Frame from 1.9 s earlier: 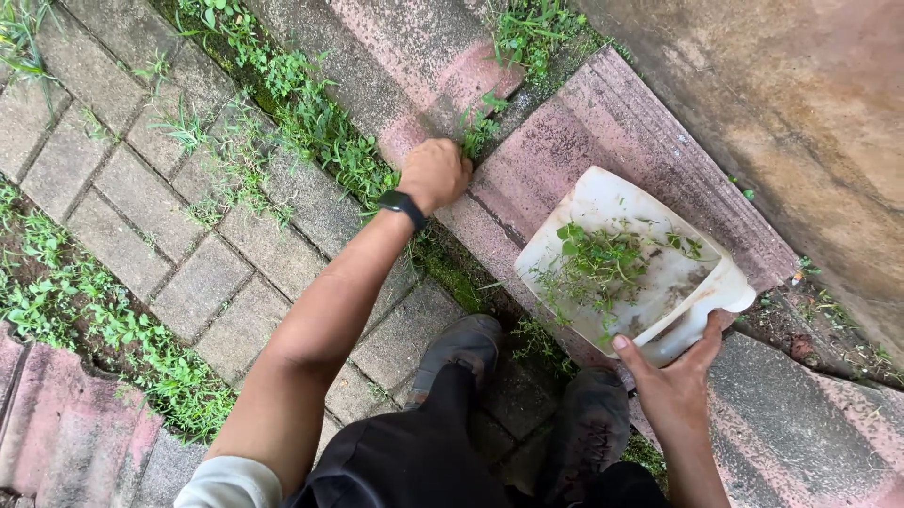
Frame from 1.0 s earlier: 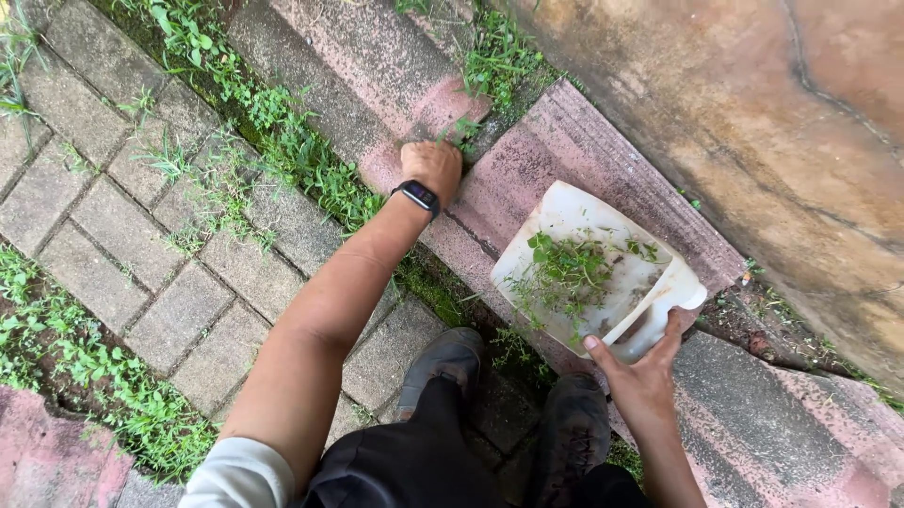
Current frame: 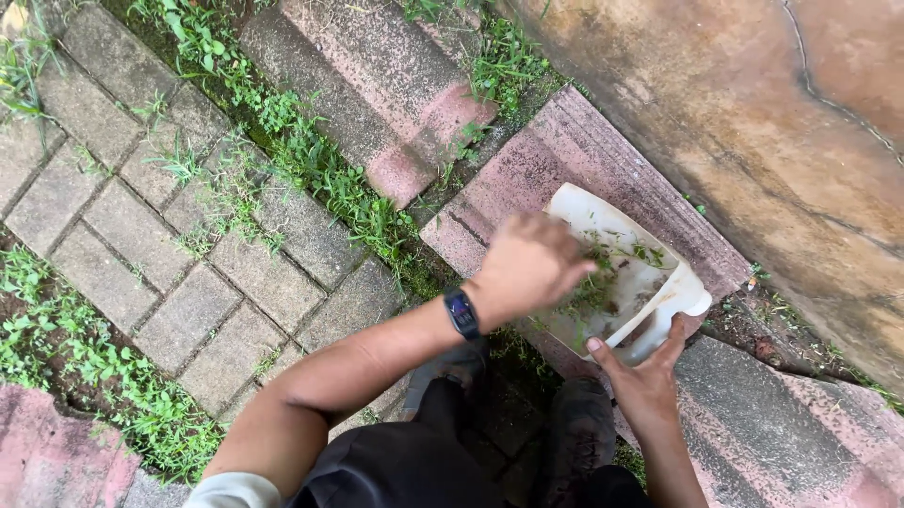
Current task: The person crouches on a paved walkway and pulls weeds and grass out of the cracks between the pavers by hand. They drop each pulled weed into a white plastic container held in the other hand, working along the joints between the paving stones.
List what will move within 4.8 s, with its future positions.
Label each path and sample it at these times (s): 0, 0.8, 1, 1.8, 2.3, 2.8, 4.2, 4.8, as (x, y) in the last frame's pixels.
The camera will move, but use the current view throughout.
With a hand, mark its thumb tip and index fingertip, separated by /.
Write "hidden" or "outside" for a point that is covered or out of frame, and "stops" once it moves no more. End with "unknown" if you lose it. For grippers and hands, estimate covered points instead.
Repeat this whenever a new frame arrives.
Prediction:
white plastic container: (616, 275) (604, 276) (603, 276) (611, 274) (599, 275) (601, 275) (600, 282) (601, 287)
left hand: (587, 274)/(556, 256) (468, 149)/(473, 142) (447, 139)/(461, 141) (540, 259)/(565, 225) (506, 145)/(502, 122) (497, 85)/(502, 82) (518, 100)/(475, 59) (488, 89)/(494, 84)

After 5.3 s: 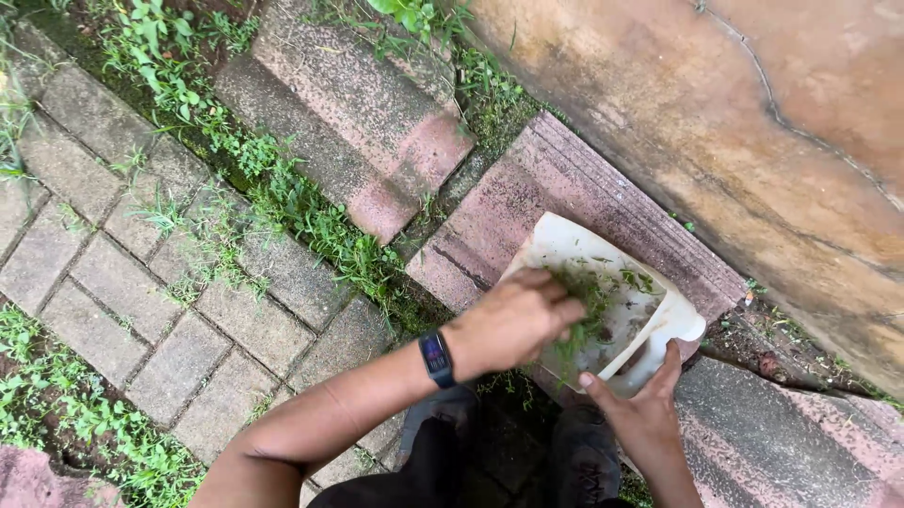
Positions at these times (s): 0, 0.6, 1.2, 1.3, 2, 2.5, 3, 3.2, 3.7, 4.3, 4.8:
white plastic container: (605, 303) (594, 311) (596, 313) (595, 311) (599, 306) (595, 312) (595, 312) (592, 311) (607, 305) (588, 321) (591, 323)
left hand: (545, 318)/(568, 300) (501, 113)/(482, 98) (483, 115)/(492, 114) (479, 136)/(489, 143) (577, 276)/(566, 249) (502, 147)/(487, 131) (473, 123)/(480, 118) (461, 137)/(468, 143) (583, 330)/(587, 275) (517, 104)/(490, 101) (455, 82)/(442, 73)

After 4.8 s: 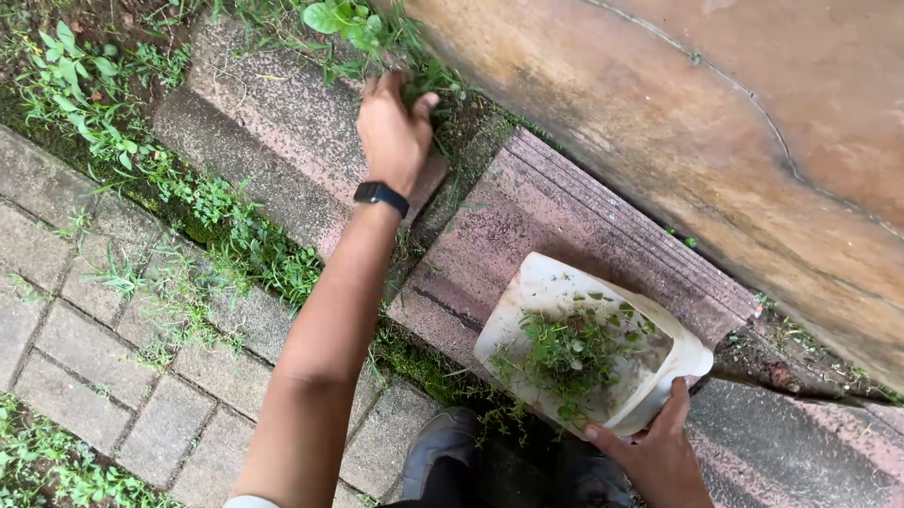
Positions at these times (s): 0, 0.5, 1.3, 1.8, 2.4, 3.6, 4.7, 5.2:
white plastic container: (592, 346) (595, 344) (597, 339) (595, 341) (613, 337) (657, 369) hidden hidden
clump of grass with roots: (428, 79) (419, 60) (421, 81) (442, 153) (565, 396) hidden hidden hidden
left hand: (426, 95)/(411, 85) (431, 93)/(437, 81) (426, 115)/(425, 109) (433, 159)/(433, 176) (538, 378)/(543, 355) outside/(734, 450) (413, 386)/(403, 380) (382, 364)/(355, 367)
right hand: (588, 421)/(687, 381) (590, 418)/(691, 384) (589, 414)/(692, 379) (582, 418)/(690, 381) (606, 422)/(681, 386) (669, 497)/(719, 457) unknown

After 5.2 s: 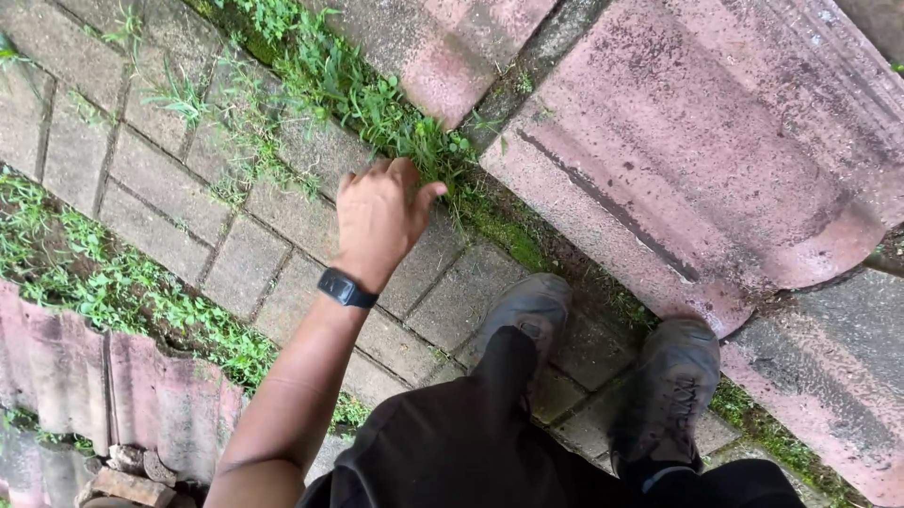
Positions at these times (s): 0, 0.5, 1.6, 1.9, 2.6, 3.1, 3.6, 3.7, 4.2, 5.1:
white plastic container: hidden (805, 256) (738, 199) (691, 220) (671, 230) (673, 223) (678, 221) (680, 224) (724, 194) (704, 199)
left hand: (444, 183)/(414, 187) (467, 189)/(444, 203) (647, 319)/(652, 256) (472, 116)/(476, 105) (500, 70)/(511, 50) (568, 188)/(600, 171) (526, 104)/(497, 81) (507, 79)/(494, 85) (604, 251)/(609, 220) (423, 168)/(396, 146)

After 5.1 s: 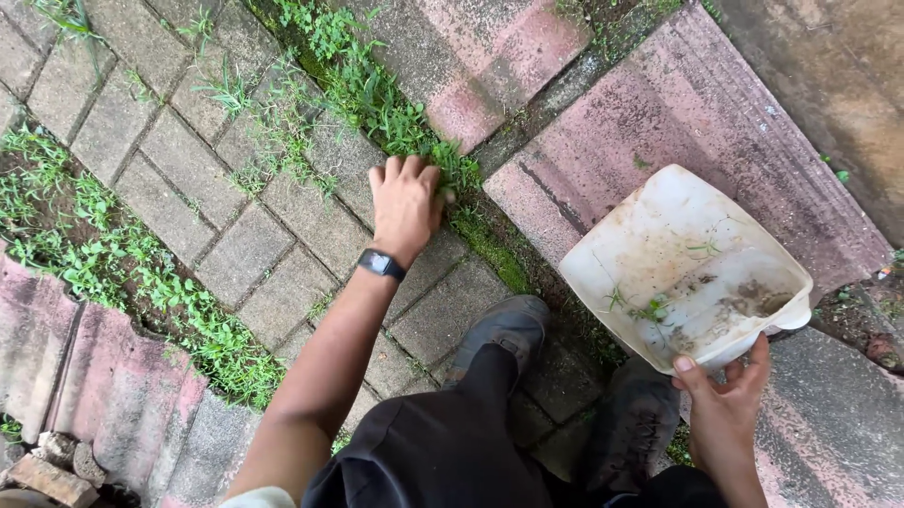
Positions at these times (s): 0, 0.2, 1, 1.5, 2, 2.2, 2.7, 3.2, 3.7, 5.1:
white plastic container: (685, 268) (681, 269) (632, 254) (622, 255) (614, 249) (621, 252) (630, 251) (681, 260) (680, 258) (694, 257)
bunch of thin grass blades: hidden hidden hidden hidden hidden hidden hidden (457, 168) (468, 176) (688, 268)
left hand: (452, 197)/(432, 173) (445, 187)/(446, 183) (445, 216)/(450, 198) (453, 214)/(442, 200) (452, 200)/(443, 174) (449, 205)/(443, 189) (449, 190)/(439, 172) (463, 192)/(430, 137) (477, 183)/(455, 163) (661, 349)/(696, 257)
right hand: (681, 362)/(760, 336) (678, 361)/(758, 337) (647, 319)/(714, 293) (644, 311)/(699, 290) (622, 326)/(676, 303) (636, 307)/(695, 286) (648, 316)/(702, 285) (688, 343)/(756, 312) (682, 343)/(760, 314) (683, 348)/(755, 312)

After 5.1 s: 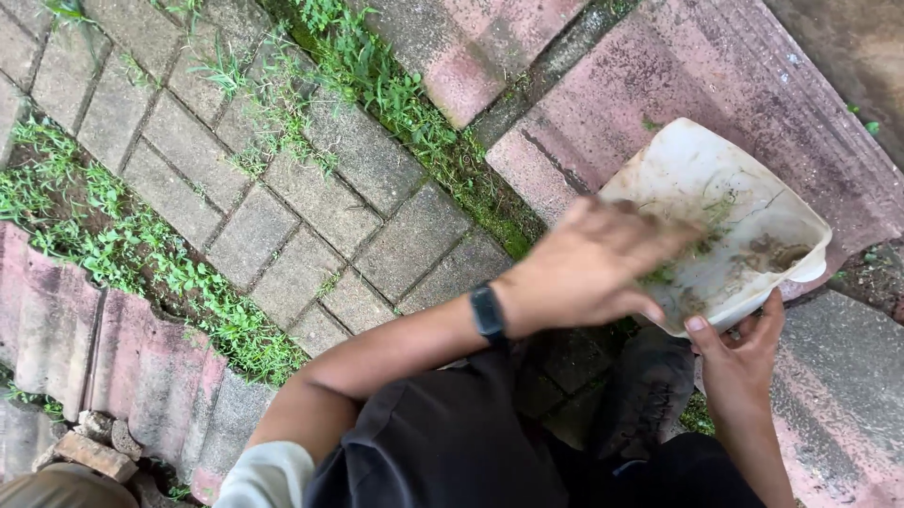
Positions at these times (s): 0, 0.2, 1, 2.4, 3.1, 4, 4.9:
white plastic container: (706, 226) (696, 228) (703, 231) (697, 234) (696, 232) (700, 229) (695, 242)
left hand: (662, 324)/(700, 225) (522, 218)/(492, 189) (442, 172)/(450, 168) (487, 182)/(477, 175) (455, 142)/(431, 137) (624, 293)/(638, 239) (458, 145)/(452, 148)

